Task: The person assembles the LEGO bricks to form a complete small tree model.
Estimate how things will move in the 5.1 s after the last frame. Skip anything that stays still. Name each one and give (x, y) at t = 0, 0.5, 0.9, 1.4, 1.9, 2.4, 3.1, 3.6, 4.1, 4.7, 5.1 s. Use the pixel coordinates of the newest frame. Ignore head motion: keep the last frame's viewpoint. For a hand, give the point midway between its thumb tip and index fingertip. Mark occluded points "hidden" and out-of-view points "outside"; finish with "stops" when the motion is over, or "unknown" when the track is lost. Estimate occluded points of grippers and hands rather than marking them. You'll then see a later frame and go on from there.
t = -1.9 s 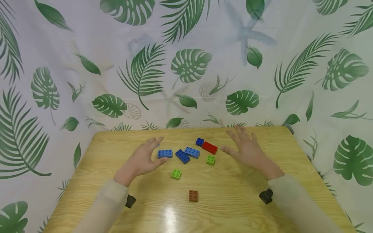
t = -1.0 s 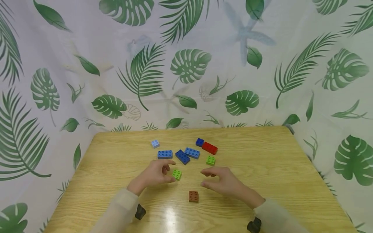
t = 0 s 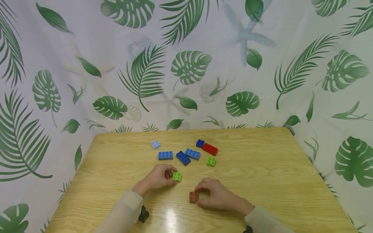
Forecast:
lime green square brick: (177, 177) (178, 177) (183, 183) (189, 189) (191, 191) stops
left hand: (184, 173) (185, 174) (190, 178) (195, 185) (197, 187) stops
right hand: (199, 190) (199, 188) (198, 187) (198, 188) (198, 188) (198, 188) (198, 188) (198, 189) (207, 179) (221, 159) (218, 158)

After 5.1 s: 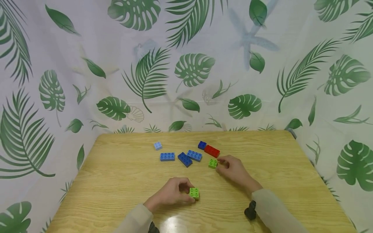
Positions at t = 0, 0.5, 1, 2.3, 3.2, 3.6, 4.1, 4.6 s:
lime green square brick: (213, 164) (213, 163) (211, 167) (197, 190) stops
right hand: (220, 160) (218, 160) (216, 163) (203, 184) stops

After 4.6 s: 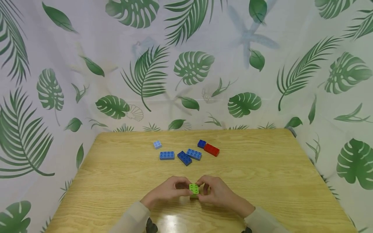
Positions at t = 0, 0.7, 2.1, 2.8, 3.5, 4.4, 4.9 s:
light blue long brick: (167, 155) (167, 155) (167, 155) (166, 158) (170, 164) (181, 180) (183, 185)
left hand: (198, 184) (197, 181) (175, 153) (175, 155) (179, 161) (189, 176) (191, 181)

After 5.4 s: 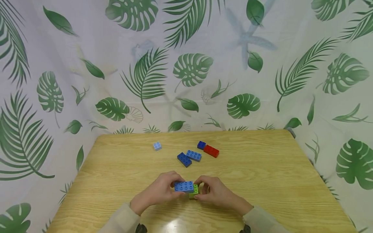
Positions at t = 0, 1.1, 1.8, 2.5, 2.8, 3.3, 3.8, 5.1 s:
right hand: (199, 186) (196, 184) (195, 183) (195, 184) (195, 184) (195, 183) (211, 162) (218, 149)

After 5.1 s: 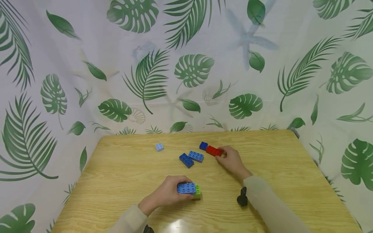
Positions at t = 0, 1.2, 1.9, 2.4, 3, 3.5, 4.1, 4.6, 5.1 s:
red long brick: (214, 151) (208, 163) (207, 179) (204, 186) stops
left hand: (199, 184) (199, 184) (199, 184) (199, 185) (198, 185) (198, 185) (199, 185) (198, 185) (191, 166)
right hand: (220, 150) (216, 160) (214, 175) (212, 181) (210, 182) stops

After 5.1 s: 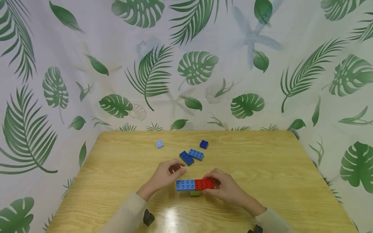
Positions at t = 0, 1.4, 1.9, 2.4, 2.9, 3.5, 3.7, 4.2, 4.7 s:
dark blue long brick: (186, 158) (188, 161) (187, 160) (187, 162) (188, 171) (190, 179) (191, 180) stops
left hand: (191, 164) (191, 158) (190, 158) (189, 160) (190, 168) (192, 175) (193, 177) stops

